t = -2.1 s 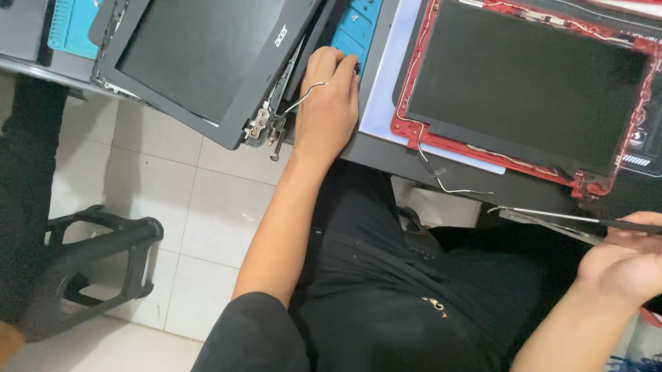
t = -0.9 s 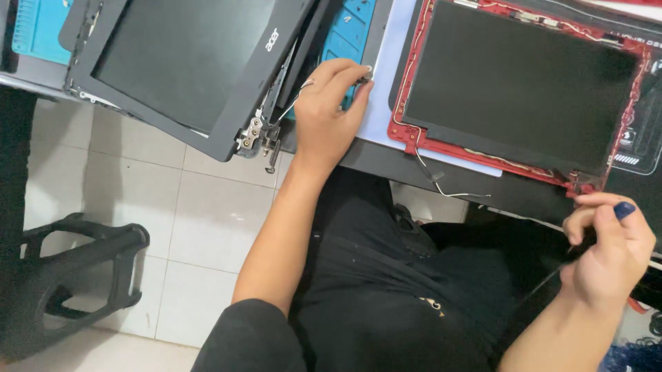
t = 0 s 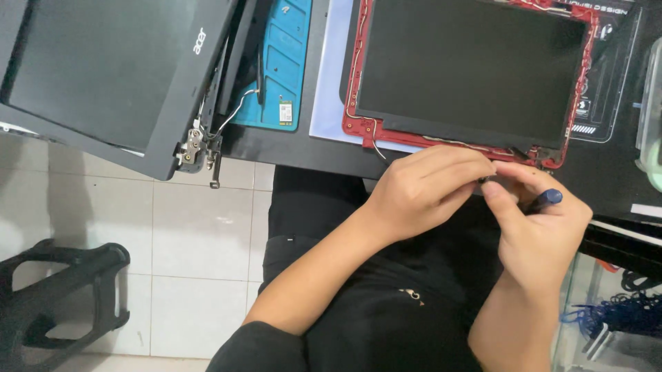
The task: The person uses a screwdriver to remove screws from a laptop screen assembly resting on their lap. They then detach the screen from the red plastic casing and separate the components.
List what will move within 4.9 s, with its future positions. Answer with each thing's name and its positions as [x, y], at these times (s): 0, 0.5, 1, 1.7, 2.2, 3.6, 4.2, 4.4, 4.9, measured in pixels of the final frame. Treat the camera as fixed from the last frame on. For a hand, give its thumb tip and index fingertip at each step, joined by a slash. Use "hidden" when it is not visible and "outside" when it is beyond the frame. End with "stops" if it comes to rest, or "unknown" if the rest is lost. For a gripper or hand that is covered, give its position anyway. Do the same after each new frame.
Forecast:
long screwdriver with black and blue handle: [530, 209] [529, 198] [522, 197] [529, 202] [524, 200] [528, 208] [536, 219] [538, 225] [535, 229]
small magnet covered in screws: [485, 178] [486, 172] [486, 174] [491, 172] [489, 172] [497, 183] [497, 187] [494, 190] [493, 194]
left hand: [473, 183]/[487, 165] [480, 179]/[488, 162] [482, 180]/[495, 165] [480, 179]/[489, 157] [476, 176]/[484, 157] [475, 186]/[483, 179] [476, 192]/[486, 184] [475, 193]/[485, 187] [476, 196]/[485, 192]
right hand: [484, 187]/[498, 171] [490, 180]/[506, 169] [489, 181]/[507, 174] [492, 188]/[510, 186] [488, 186]/[507, 181] [491, 182]/[509, 183] [495, 187]/[514, 188] [493, 187]/[506, 194] [491, 191]/[503, 192]

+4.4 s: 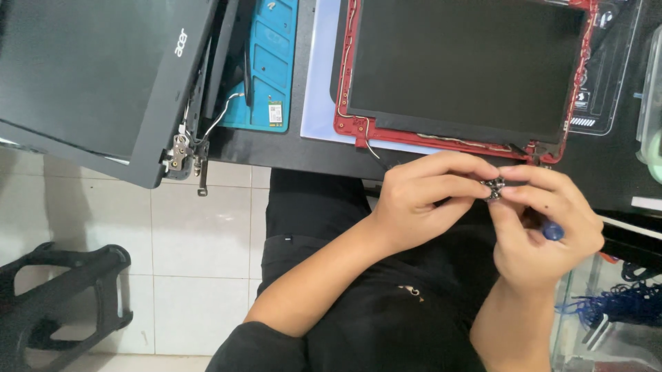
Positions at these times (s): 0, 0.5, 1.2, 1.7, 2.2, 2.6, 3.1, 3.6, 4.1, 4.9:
long screwdriver with black and blue handle: [540, 224] [537, 228] [540, 230] [541, 233] [542, 232] [541, 224] [541, 219] [546, 224] [554, 231] [525, 230]
left hand: [474, 193]/[484, 186] [475, 195]/[484, 192] [479, 204]/[488, 199] [478, 204]/[487, 201] [474, 198]/[484, 198] [471, 189]/[480, 185] [473, 184]/[483, 174] [478, 188]/[478, 181] [483, 199]/[489, 186] [479, 192]/[480, 185]
right hand: [493, 185]/[507, 192] [491, 189]/[503, 190] [492, 193]/[515, 197] [494, 195]/[512, 202] [486, 191]/[509, 197] [487, 188]/[507, 194] [490, 182]/[508, 190] [492, 183]/[511, 193] [500, 189]/[519, 200] [493, 185]/[502, 183]

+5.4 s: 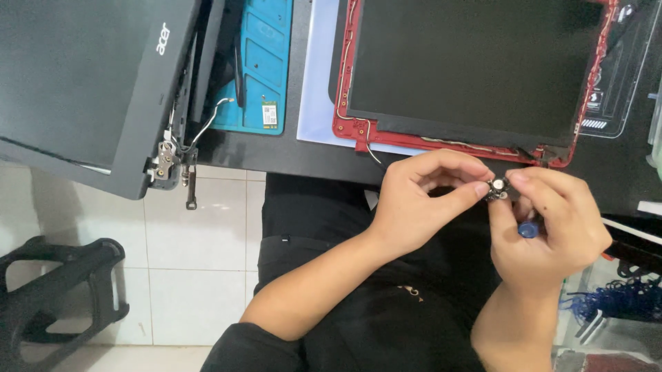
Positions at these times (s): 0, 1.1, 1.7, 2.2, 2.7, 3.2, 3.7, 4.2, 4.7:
long screwdriver with black and blue handle: [528, 228] [566, 235] [565, 223] [571, 224] [566, 217] [573, 217] [579, 217] [602, 152] outside
small magnet covered in screws: [499, 188] [537, 193] [529, 193] [530, 198] [533, 189] [549, 186] [552, 185] [547, 118] hidden
left hand: [480, 189]/[481, 177] [516, 190]/[526, 175] [505, 190]/[519, 169] [510, 196]/[502, 189] [487, 167]/[492, 170] [456, 144]/[462, 152] [456, 152]/[462, 141] [398, 138]/[388, 130] [377, 122]/[377, 119]
right hand: [501, 185]/[511, 181] [521, 194]/[540, 182] [510, 204]/[533, 179] [514, 206]/[535, 181] [513, 200]/[532, 174] [530, 194]/[550, 169] [533, 193]/[550, 174] [531, 130]/[550, 101] [285, 18]/[270, 6]

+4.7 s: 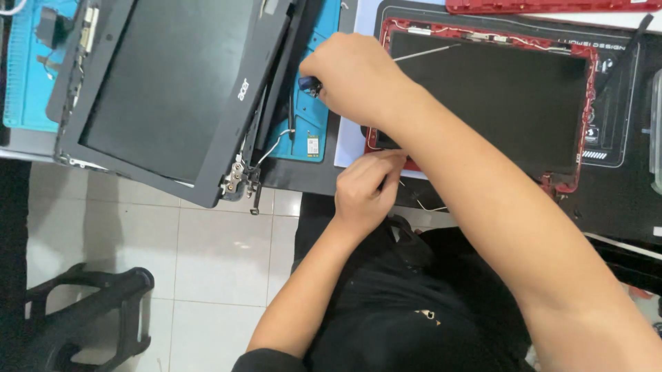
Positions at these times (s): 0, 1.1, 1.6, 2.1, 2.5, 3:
long screwdriver with black and blue handle: [391, 60] hidden [600, 295] [595, 300] [589, 302] [591, 295]
tiny screw: hidden hidden [502, 244] [494, 248] stops
left hand: [398, 165]/[399, 163] [405, 177]/[399, 172] [487, 246]/[477, 232] [493, 255]/[483, 241] [494, 256]/[484, 244] [484, 254]/[474, 245]
right hand: [326, 87]/[315, 79] outside outside outside outside outside/[659, 335]

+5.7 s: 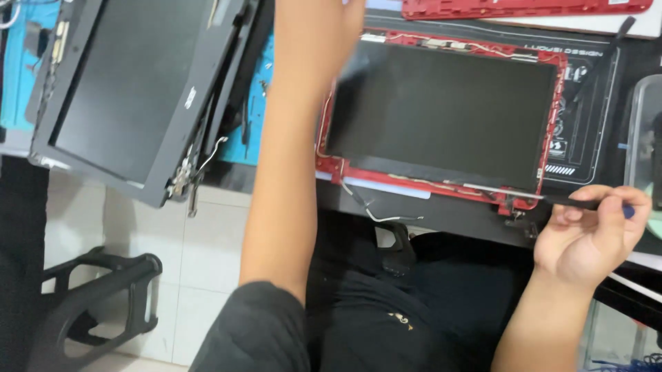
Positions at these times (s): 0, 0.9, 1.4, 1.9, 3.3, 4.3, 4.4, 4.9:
long screwdriver with black and blue handle: [546, 198] [539, 202] [539, 201] [540, 201] [541, 198] [549, 171] [527, 159] [378, 136]
tiny screw: [465, 185] [446, 175] [445, 174] [446, 173] [445, 171] [436, 150] [411, 149] [312, 161]
left hand: [366, 6]/[354, 13] [308, 203]/[307, 194] [302, 204]/[304, 190] [298, 206]/[308, 191] [323, 212]/[314, 188] [328, 213]/[314, 184] stops
right hand: [613, 202]/[610, 206] [608, 213]/[611, 216] [607, 214]/[610, 215] [609, 214]/[613, 216] [609, 215]/[613, 218] [626, 193]/[614, 199] [612, 175]/[601, 178] [425, 108]/[443, 95]

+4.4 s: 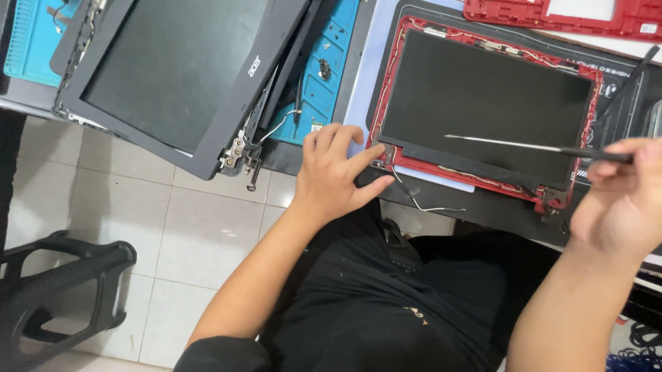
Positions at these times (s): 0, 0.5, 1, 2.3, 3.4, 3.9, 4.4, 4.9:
long screwdriver with black and blue handle: [562, 150] [463, 103] [448, 105] [408, 103] [399, 103] [413, 108] stops
tiny screw: [447, 135] [384, 125] [382, 128] [370, 130] stops
right hand: [642, 165]/[631, 168] [525, 76]/[547, 64] [495, 75]/[514, 64] [409, 73]/[431, 51] [416, 78]/[427, 54] [415, 89]/[432, 55] [417, 84]/[423, 57] [421, 96]/[421, 71]

